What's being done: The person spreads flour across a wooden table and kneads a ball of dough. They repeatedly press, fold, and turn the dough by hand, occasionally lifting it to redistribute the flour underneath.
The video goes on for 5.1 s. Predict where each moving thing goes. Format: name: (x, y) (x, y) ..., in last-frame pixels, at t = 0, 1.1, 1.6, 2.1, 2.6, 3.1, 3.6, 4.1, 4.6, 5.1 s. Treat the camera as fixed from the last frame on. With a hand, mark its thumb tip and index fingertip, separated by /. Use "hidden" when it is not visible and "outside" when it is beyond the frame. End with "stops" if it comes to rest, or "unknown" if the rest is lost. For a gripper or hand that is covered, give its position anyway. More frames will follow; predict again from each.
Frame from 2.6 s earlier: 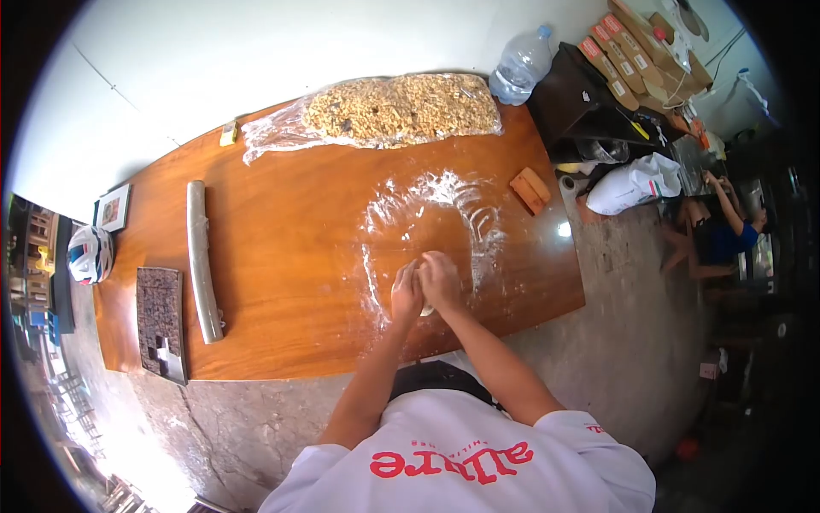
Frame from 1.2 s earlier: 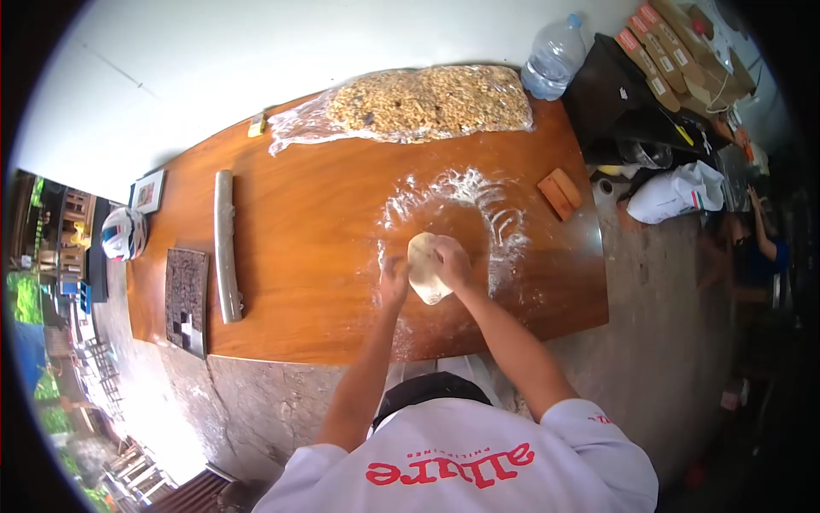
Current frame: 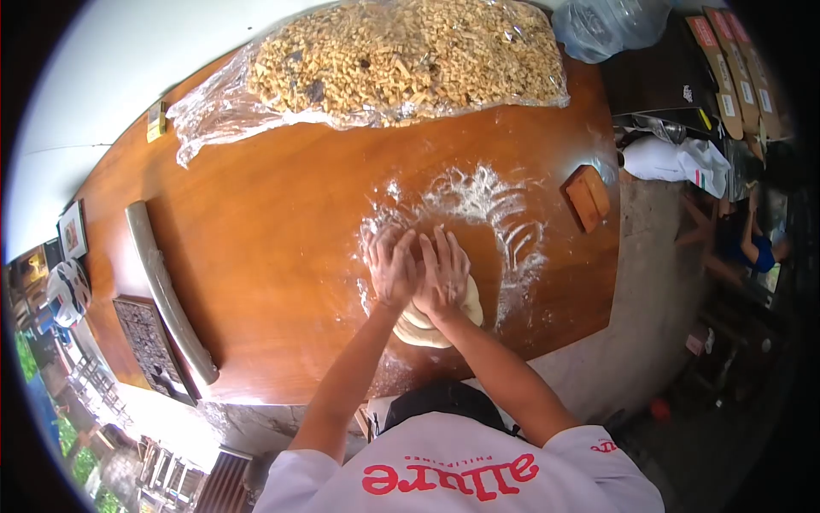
ball of pale dough: (433, 301) (454, 351) (435, 331) (444, 282) (442, 342) (437, 371) (435, 276) (454, 305) (388, 352) (440, 320)
left hand: (411, 249)/(411, 231) (435, 338)/(434, 326) (434, 311)/(428, 281) (417, 262)/(408, 238) (407, 318)/(399, 299) (442, 371)/(438, 353) (428, 252)/(413, 222) (460, 322)/(429, 292) (377, 364)/(394, 338) (428, 327)/(391, 306)
right hand: (415, 263)/(423, 237) (479, 321)/(472, 309) (431, 298)/(436, 268) (478, 198)/(464, 185) (424, 360)/(414, 349) (438, 367)/(443, 342) (433, 226)/(437, 201) (473, 221)/(466, 204) (473, 287)/(471, 271) (464, 310)/(478, 281)

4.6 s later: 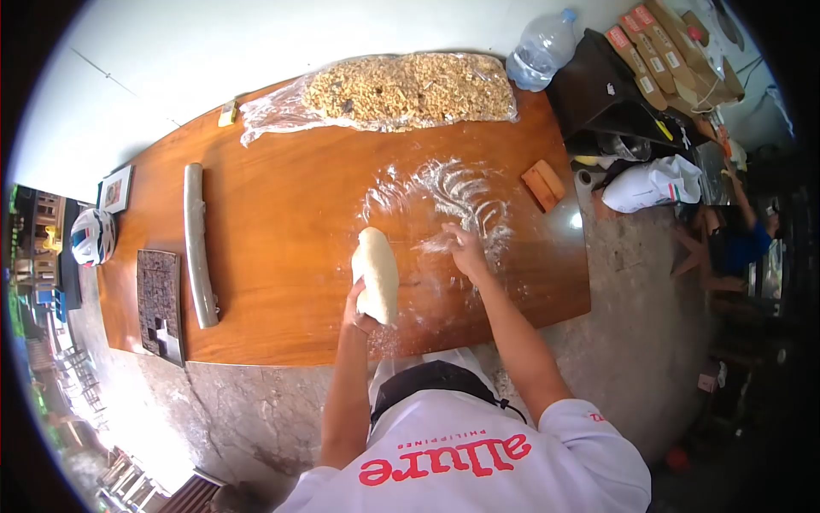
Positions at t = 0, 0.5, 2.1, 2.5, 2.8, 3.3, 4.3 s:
ball of pale dough: (375, 274) (420, 259) (425, 212) (428, 244) (437, 278) (423, 289) (423, 235)
left hand: (365, 278)/(381, 268) (410, 259)/(382, 247) (414, 208)/(403, 191) (402, 236)/(394, 223) (427, 260)/(424, 256) (425, 285)/(419, 262) (403, 257)/(405, 250)
right hand: (447, 235)/(446, 226) (438, 247)/(448, 223) (438, 152)/(430, 151) (424, 238)/(424, 219) (448, 275)/(446, 259) (421, 278)/(425, 258) (420, 208)/(419, 197)

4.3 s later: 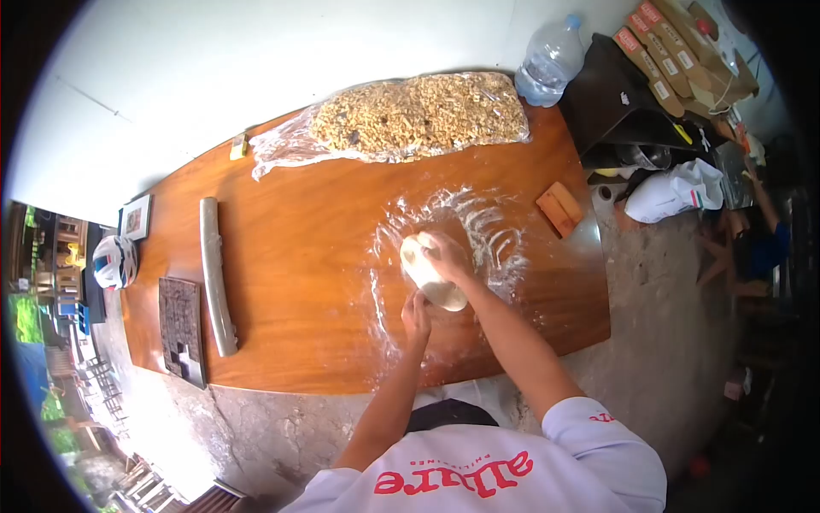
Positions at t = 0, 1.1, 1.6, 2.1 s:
ball of pale dough: (433, 271) (473, 310) (475, 233) (461, 276)
left hand: (415, 291)/(417, 284) (471, 293)/(470, 271) (453, 200)/(450, 188) (411, 275)/(421, 272)
right hand: (429, 243)/(429, 231) (473, 290)/(483, 268) (462, 184)/(459, 177) (458, 268)/(457, 261)

